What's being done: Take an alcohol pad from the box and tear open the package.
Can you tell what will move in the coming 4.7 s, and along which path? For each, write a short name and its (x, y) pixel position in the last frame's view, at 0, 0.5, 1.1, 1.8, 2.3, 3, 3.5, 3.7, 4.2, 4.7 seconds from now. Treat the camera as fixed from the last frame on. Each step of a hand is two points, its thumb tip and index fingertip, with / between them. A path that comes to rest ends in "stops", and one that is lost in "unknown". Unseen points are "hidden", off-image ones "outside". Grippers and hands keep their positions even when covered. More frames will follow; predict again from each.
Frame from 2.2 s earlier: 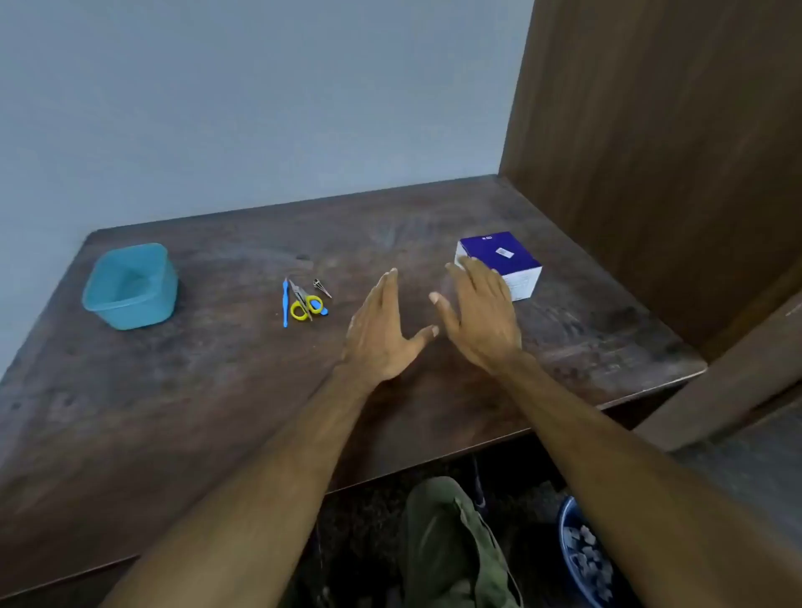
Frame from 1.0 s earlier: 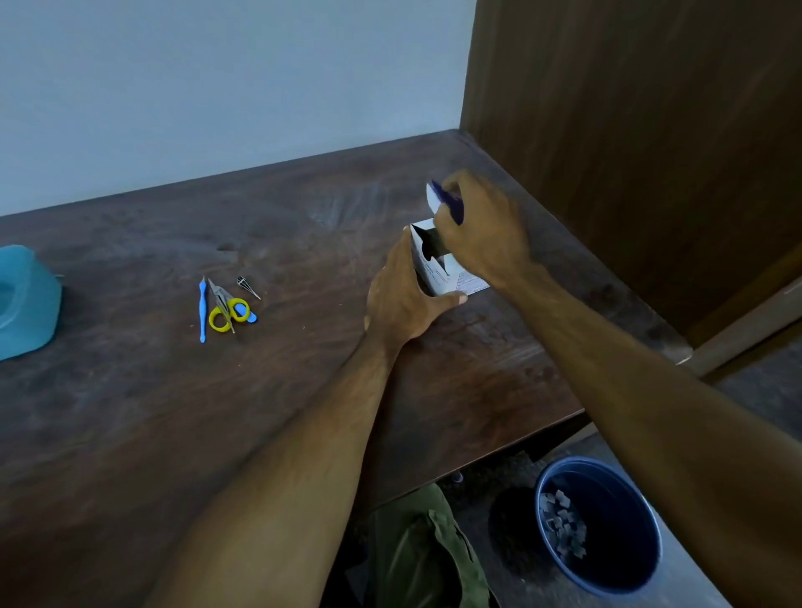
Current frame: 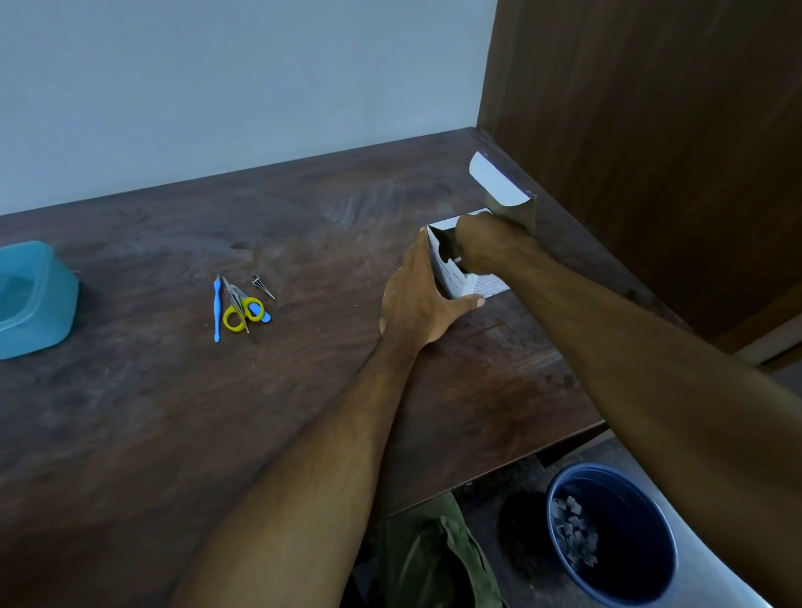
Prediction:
purple and white cardboard box: (470, 261) (474, 261) (481, 248) stops
white printed alcohol pad wrapper: hidden (449, 254) (388, 268) (188, 384) (181, 389) (185, 392) (197, 392) (186, 393) (193, 391) (155, 391)
left hand: (485, 299)/(427, 230) (486, 298)/(427, 232) (389, 320)/(386, 285) (173, 380)/(171, 378) (163, 384)/(157, 385) (169, 387)/(166, 388) (182, 386)/(183, 380) (177, 385)/(177, 383) (179, 385)/(182, 381) (142, 389)/(143, 386)
right hand: (466, 252)/(467, 245) (454, 250)/(460, 253) (398, 260)/(402, 250) (209, 359)/(210, 365) (207, 394)/(200, 399) (199, 396)/(199, 389) (213, 393)/(197, 392) (202, 392)/(201, 386) (213, 392)/(204, 385) (226, 375)/(214, 380)

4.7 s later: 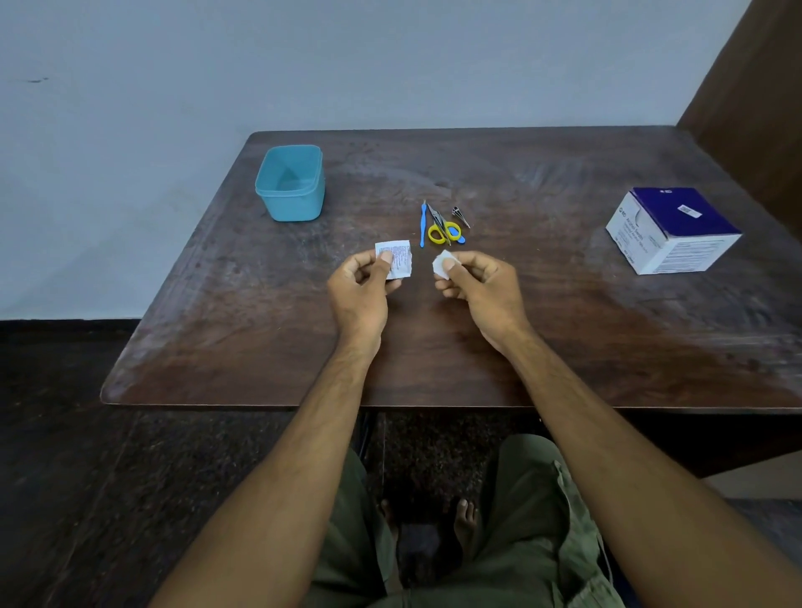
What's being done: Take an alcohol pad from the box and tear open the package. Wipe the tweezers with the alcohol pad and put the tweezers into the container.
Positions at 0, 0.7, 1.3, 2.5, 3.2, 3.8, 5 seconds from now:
white printed alcohol pad wrapper: (393, 259) (292, 277) stops
small white alcohol pad: (444, 265) (443, 267) (444, 269) (447, 265) (433, 252) (435, 239) (431, 237)
slim blue plastic-handled tool: (424, 223) (424, 223) (424, 223) (404, 213) (425, 267) (423, 263) (425, 253)
left hand: (386, 255)/(385, 254) (281, 269)/(277, 270) (368, 246)/(364, 243) (406, 211)/(412, 226) (421, 268)/(422, 272) (414, 270)/(424, 271) (412, 266)/(424, 272)
right hand: (447, 262)/(439, 262) (444, 264)/(439, 263) (446, 266)/(441, 264) (450, 262)/(445, 255) (434, 252)/(438, 252) (434, 244)/(439, 239) (437, 236)/(427, 237)

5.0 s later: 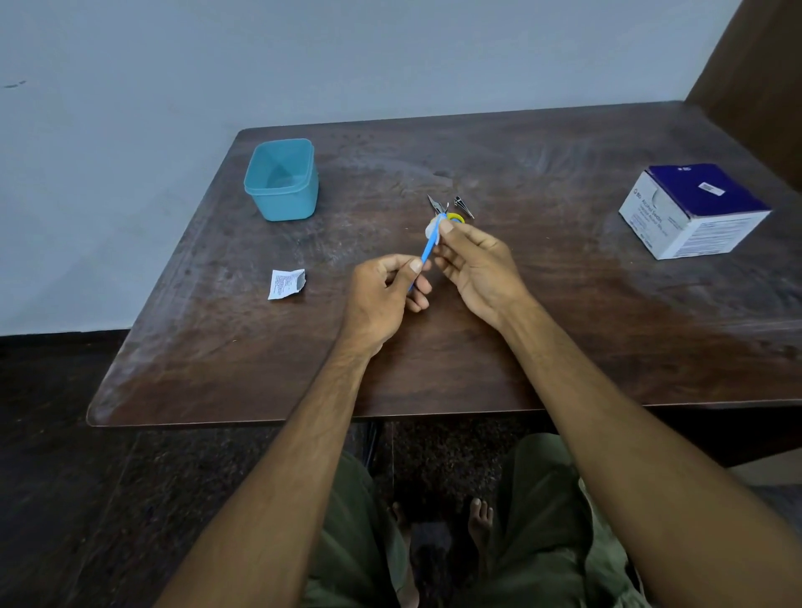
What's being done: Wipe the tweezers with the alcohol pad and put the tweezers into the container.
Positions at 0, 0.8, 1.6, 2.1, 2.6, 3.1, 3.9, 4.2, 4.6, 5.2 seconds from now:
slim blue plastic-handled tool: (429, 247) (433, 249) (429, 249) (431, 246) (430, 245) (430, 240) (429, 228) (427, 235) (429, 239) (433, 240)
right hand: (441, 228)/(430, 230) (439, 226)/(434, 237) (432, 229)/(427, 240) (432, 220)/(430, 235) (433, 212)/(429, 227) (434, 213)/(430, 229) (424, 234)/(421, 240) (427, 216)/(424, 224) (428, 212)/(429, 221) (427, 228)/(428, 238)

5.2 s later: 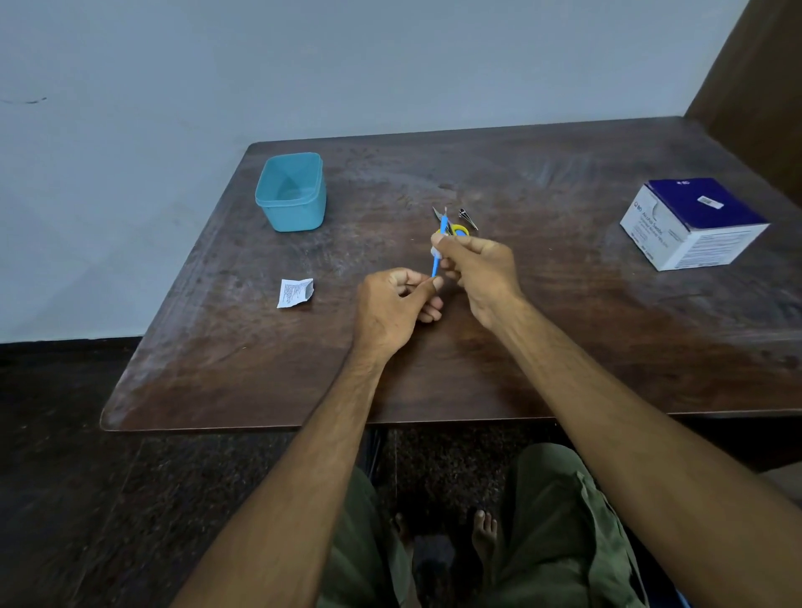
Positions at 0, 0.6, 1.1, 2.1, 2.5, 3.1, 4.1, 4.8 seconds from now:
small white alcohol pad: (437, 248) (421, 271) (424, 280) (425, 297) (415, 291) (419, 300) (429, 229) (427, 232)
slim blue plastic-handled tool: (439, 251) (428, 287) (425, 277) (417, 273) (411, 274) (414, 276) (425, 268) (426, 266)
left hand: (434, 278)/(436, 288) (420, 249)/(424, 260) (409, 240)/(419, 252) (397, 240)/(411, 251) (395, 240)/(410, 246) (400, 238)/(413, 246) (426, 254)/(430, 257) (426, 257)/(428, 261)
right hand: (432, 239)/(433, 248) (417, 276)/(421, 280) (416, 274)/(418, 279) (418, 290)/(419, 295) (409, 285)/(410, 292) (412, 295)/(414, 301) (429, 225)/(426, 243) (424, 218)/(426, 232)

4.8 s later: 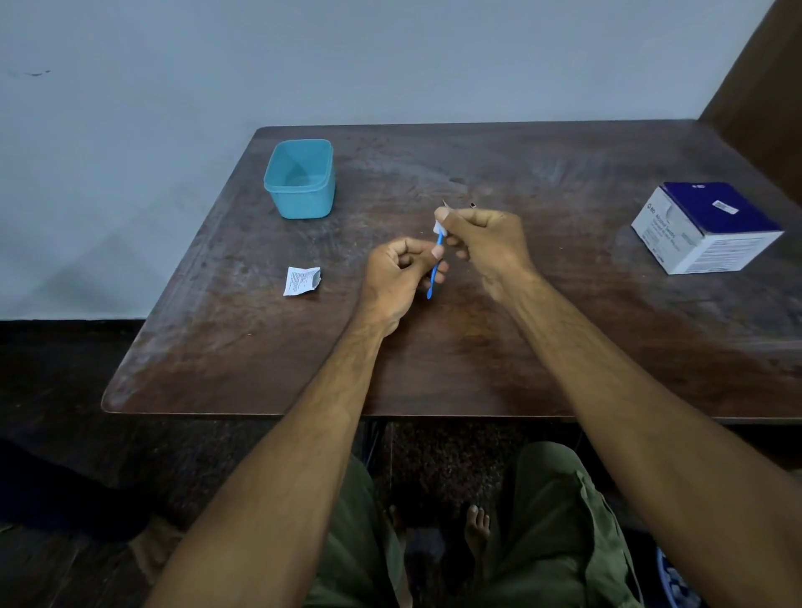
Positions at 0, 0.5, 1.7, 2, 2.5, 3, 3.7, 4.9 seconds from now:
small white alcohol pad: (440, 226) (439, 236) (468, 210) (453, 227) (442, 240) (443, 240) (445, 232) (456, 218)
slim blue plastic-handled tool: (436, 259) (436, 260) (469, 211) (461, 211) (452, 211) (454, 212) (452, 210) (455, 222)
left hand: (437, 250)/(439, 255) (445, 252)/(439, 256) (444, 255)/(449, 265) (443, 257)/(448, 262) (442, 257)/(447, 265) (442, 259)/(449, 266) (439, 253)/(450, 271) (444, 251)/(454, 272)
right hand: (438, 211)/(439, 225) (439, 224)/(437, 236) (468, 196)/(467, 211) (450, 217)/(450, 232) (442, 227)/(442, 240) (442, 232)/(444, 245) (441, 219)/(444, 229) (452, 206)/(449, 222)

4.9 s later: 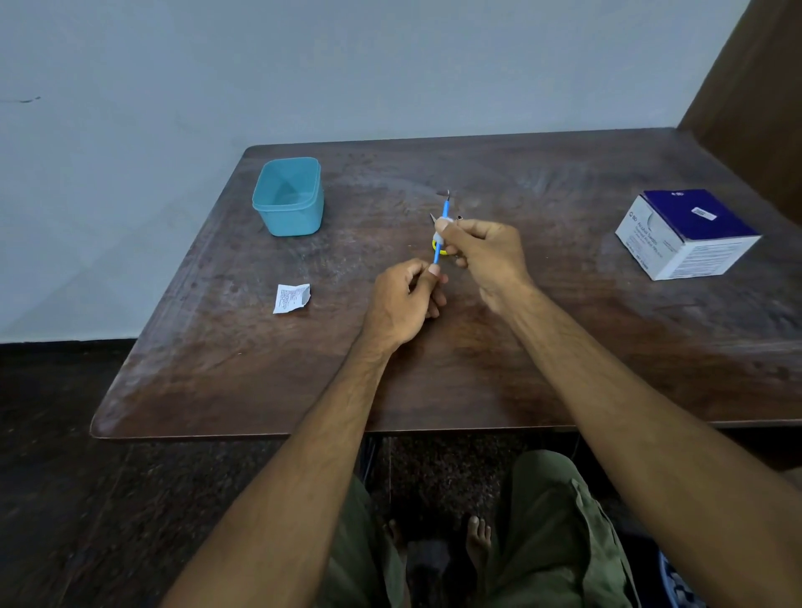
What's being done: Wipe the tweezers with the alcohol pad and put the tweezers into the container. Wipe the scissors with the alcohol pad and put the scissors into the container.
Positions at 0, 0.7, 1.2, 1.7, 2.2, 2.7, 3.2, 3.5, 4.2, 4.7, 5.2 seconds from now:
small white alcohol pad: (441, 232) (435, 239) (407, 241) (405, 235) (406, 238) (457, 237) (482, 246) (484, 247) (457, 255) (455, 243) (442, 248)
slim blue plastic-handled tool: (441, 236) (412, 250) (282, 161) hidden hidden hidden hidden hidden hidden hidden hidden
left hand: (431, 265)/(442, 285) (411, 268)/(412, 267) (288, 174)/(273, 184) (302, 191)/(281, 188) (312, 184)/(278, 169) (405, 230)/(401, 238) (465, 235)/(437, 258) (455, 245)/(432, 247) (444, 266)/(453, 278) stops
right hand: (437, 221)/(434, 237) (436, 227)/(433, 240) (407, 229)/(403, 240) (406, 221)/(403, 231) (407, 224)/(403, 235) (461, 223)/(456, 233) (487, 234)/(482, 242) (488, 234)/(484, 243) (457, 246)/(452, 253) (456, 236)/(450, 242) (438, 238)/(439, 253)

